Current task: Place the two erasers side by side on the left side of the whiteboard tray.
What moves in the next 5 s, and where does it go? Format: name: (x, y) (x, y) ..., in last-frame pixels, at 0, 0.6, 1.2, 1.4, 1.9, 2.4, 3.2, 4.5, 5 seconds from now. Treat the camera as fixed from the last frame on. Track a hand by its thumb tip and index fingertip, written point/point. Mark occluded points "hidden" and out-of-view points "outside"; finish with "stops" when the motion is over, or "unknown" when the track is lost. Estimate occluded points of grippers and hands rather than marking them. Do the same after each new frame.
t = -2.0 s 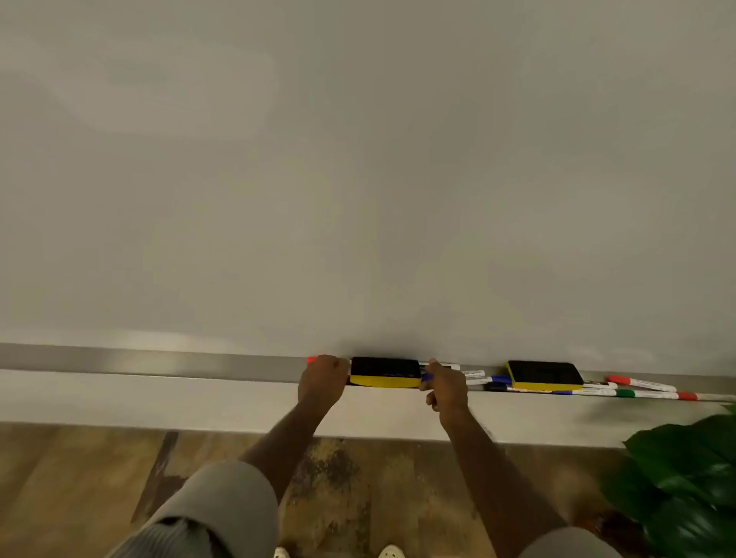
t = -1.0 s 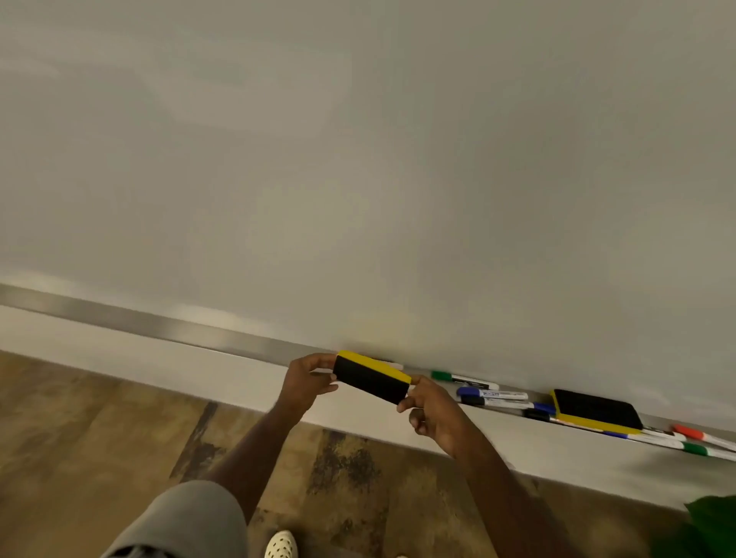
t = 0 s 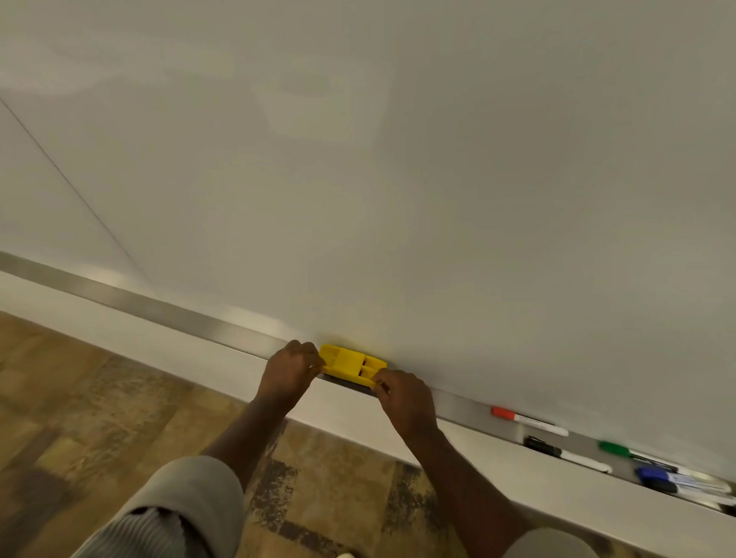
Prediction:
yellow and black eraser: (351, 366) (336, 365) stops
yellow and black eraser: outside outside outside outside outside outside (596, 457) (399, 386) (382, 383)
left hand: (322, 366)/(322, 366) (303, 369)/(306, 368) (502, 406)/(497, 409) (645, 451)/(639, 455) outside outside (563, 448)/(570, 436) (341, 366)/(347, 353) (468, 388)/(478, 384)
right hand: (374, 382)/(378, 383) (356, 381)/(357, 381) (565, 432)/(559, 428) (711, 480)/(701, 474) outside outside (653, 466)/(653, 481) (421, 398)/(420, 404) (521, 430)/(508, 418)

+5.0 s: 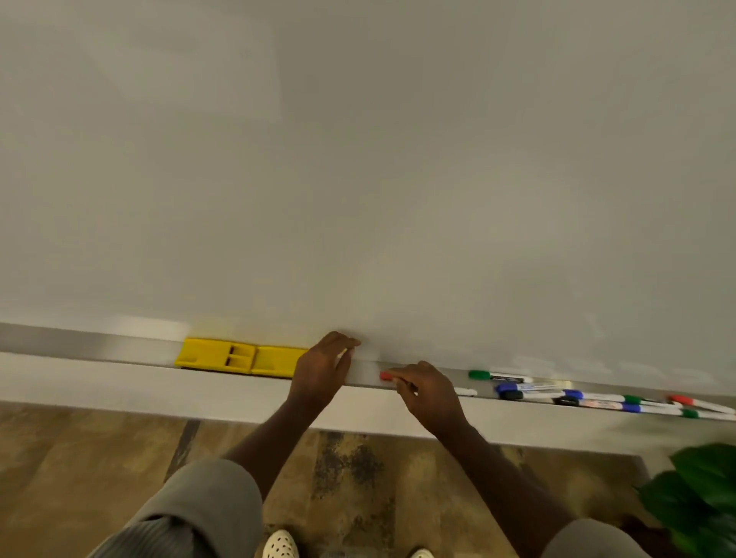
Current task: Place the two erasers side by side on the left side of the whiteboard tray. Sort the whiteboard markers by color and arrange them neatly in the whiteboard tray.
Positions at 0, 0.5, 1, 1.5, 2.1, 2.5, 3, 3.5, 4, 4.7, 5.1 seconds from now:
red-capped marker: (393, 377) (393, 377) (409, 373) (460, 376) (571, 387) (603, 389) (621, 391) (622, 395) (614, 401) (615, 399) (602, 376)
red-capped marker: (701, 404) (701, 404) (701, 404) (701, 404) (701, 404) (705, 402) (699, 402) outside outside outside outside
left hand: (349, 350)/(358, 345) (415, 373)/(412, 373) (391, 390)/(397, 381) (462, 384)/(456, 378) (577, 391)/(570, 385) (611, 393)/(600, 386) (629, 393)/(616, 386) (618, 403)/(621, 392) (617, 403)/(606, 396) (618, 400)/(603, 395) (602, 382)/(591, 374)
right hand: (399, 378)/(387, 370) (534, 398)/(525, 386) (552, 397)/(543, 386) (641, 401)/(629, 393) (719, 400)/(709, 397) (721, 406)/(711, 396) (719, 406)/(707, 393) outside outside outside outside

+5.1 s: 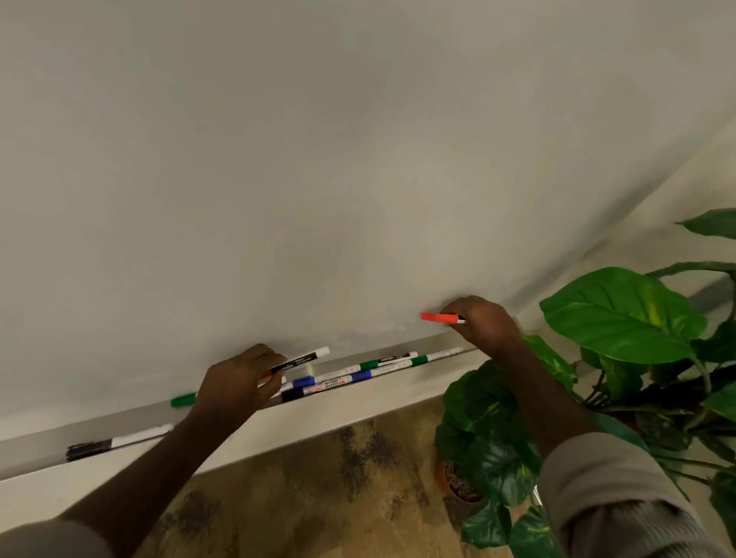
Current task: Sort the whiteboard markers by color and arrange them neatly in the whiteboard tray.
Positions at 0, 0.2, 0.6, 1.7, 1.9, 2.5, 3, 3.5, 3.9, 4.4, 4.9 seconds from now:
red-capped marker: (291, 364) (267, 361) (183, 380) outside outside outside (0, 454) outside outside stops
red-capped marker: (459, 319) (433, 319) (343, 339) outside outside outside (66, 459) (103, 429) (54, 438) outside outside
red-capped marker: (439, 318) (410, 315) (326, 329) outside outside outside stops
left hand: (282, 374)/(282, 364) (254, 371)/(256, 364) (162, 401)/(168, 390) outside outside outside outside outside outside outside outside
right hand: (448, 323)/(446, 317) (417, 322)/(418, 314) (332, 346)/(327, 329) outside outside outside (19, 473)/(69, 451) (90, 436)/(90, 430) (27, 455)/(31, 437) outside outside

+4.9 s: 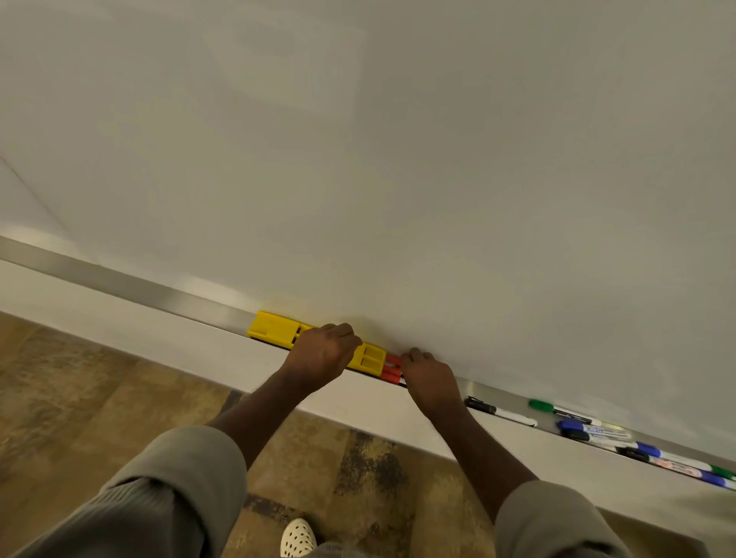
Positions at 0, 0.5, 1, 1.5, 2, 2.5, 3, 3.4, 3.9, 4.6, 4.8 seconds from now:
red-capped marker: (401, 361) (427, 373) stops
black-capped marker: (500, 412) (500, 412) (500, 412) (522, 418) (538, 416) (555, 415) (551, 412) (549, 414) (554, 413) (552, 407) (547, 405)
black-capped marker: (598, 441) (598, 441) (598, 441) (598, 441) (598, 441) (596, 439) (610, 442) (605, 440) (692, 430) outside outside
left hand: (347, 347)/(355, 348) (415, 367)/(418, 367) (516, 406)/(515, 397) (525, 421)/(520, 410) (542, 419)/(534, 410) (566, 418)/(558, 408) (558, 419)/(553, 411) (554, 421)/(551, 413) (567, 420)/(552, 411) (562, 412)/(550, 401) (559, 409)/(542, 396)
right hand: (417, 375)/(409, 364) (462, 373)/(459, 367) (599, 423)/(598, 408) (661, 429)/(659, 418) (628, 448)/(616, 436) (619, 443)/(610, 428) (629, 444)/(624, 436) (630, 444)/(620, 432) (699, 448)/(693, 431) outside outside

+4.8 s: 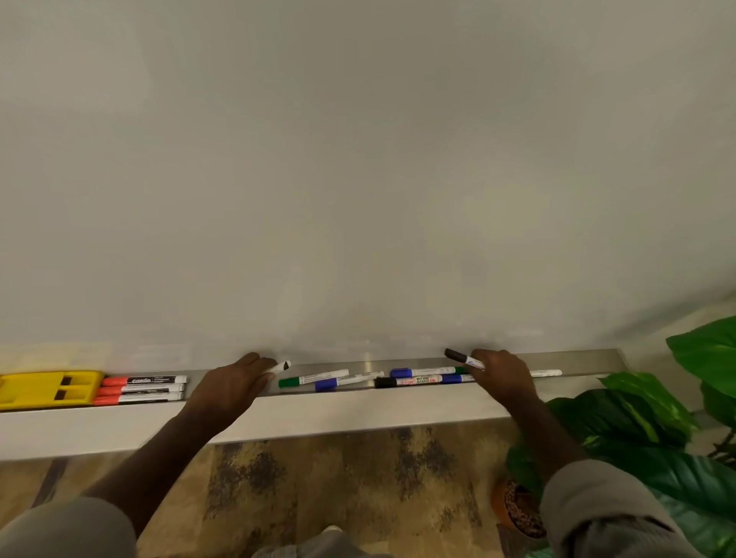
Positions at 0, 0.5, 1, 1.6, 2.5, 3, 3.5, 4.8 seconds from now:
black-capped marker: (273, 370) (255, 376) (243, 378) (245, 390) (212, 393) stops
black-capped marker: (470, 361) (397, 385) (422, 368) (430, 362) (221, 383) (213, 384) stops
black-capped marker: (408, 381) (389, 380) (416, 364) (419, 351) (228, 370) (229, 369) (240, 370) (216, 372)
left hand: (270, 373)/(274, 362) (251, 384)/(258, 369) (235, 387)/(242, 375) (229, 390)/(240, 387) (109, 414)/(125, 406) (80, 419)/(99, 407) (110, 399)/(120, 394) (251, 371)/(261, 366)
right hand: (467, 363)/(470, 367) (393, 387)/(388, 376) (412, 376)/(408, 366) (425, 368)/(412, 346) (247, 391)/(238, 383) (202, 384)/(214, 370) (248, 388)/(222, 369) (334, 379)/(324, 360)

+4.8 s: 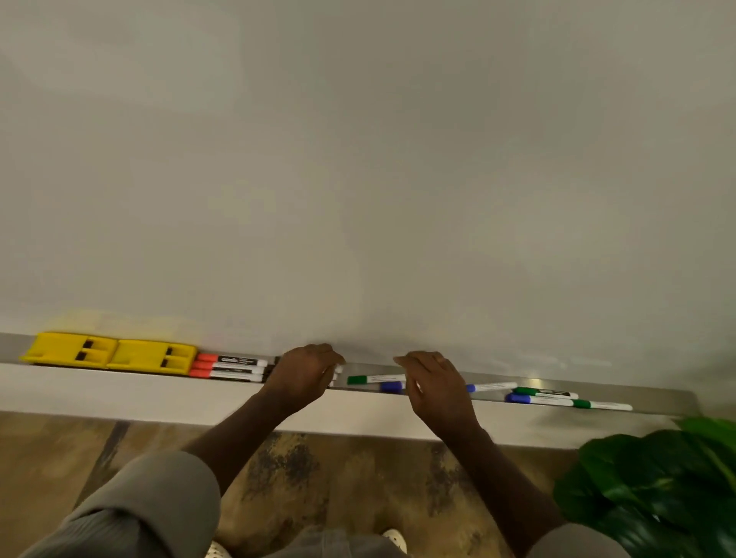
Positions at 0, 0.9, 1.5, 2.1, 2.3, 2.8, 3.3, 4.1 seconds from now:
blue-capped marker: (397, 387) (426, 384) (446, 380) (387, 364) (373, 365) (358, 367) (388, 364) (390, 369)
blue-capped marker: (488, 387) (488, 387) (498, 391) (502, 387) (508, 388) (508, 388) (501, 391) (546, 385)
green-capped marker: (377, 379) (377, 379) (377, 379) (377, 379) (377, 379) (388, 388) (442, 392) (442, 392)
left hand: (333, 364)/(340, 360) (424, 385)/(422, 379) (450, 383)/(442, 379) (387, 370)/(381, 366) (373, 371)/(365, 369) (356, 375)/(350, 372) (388, 370)/(380, 368) (392, 375)/(383, 371)
right hand: (408, 382)/(400, 362) (537, 408)/(532, 392) (511, 395)/(499, 384) (473, 385)/(464, 375) (443, 377)/(430, 370) (401, 401)/(395, 387) (494, 396)/(476, 386) (530, 392)/(527, 380)

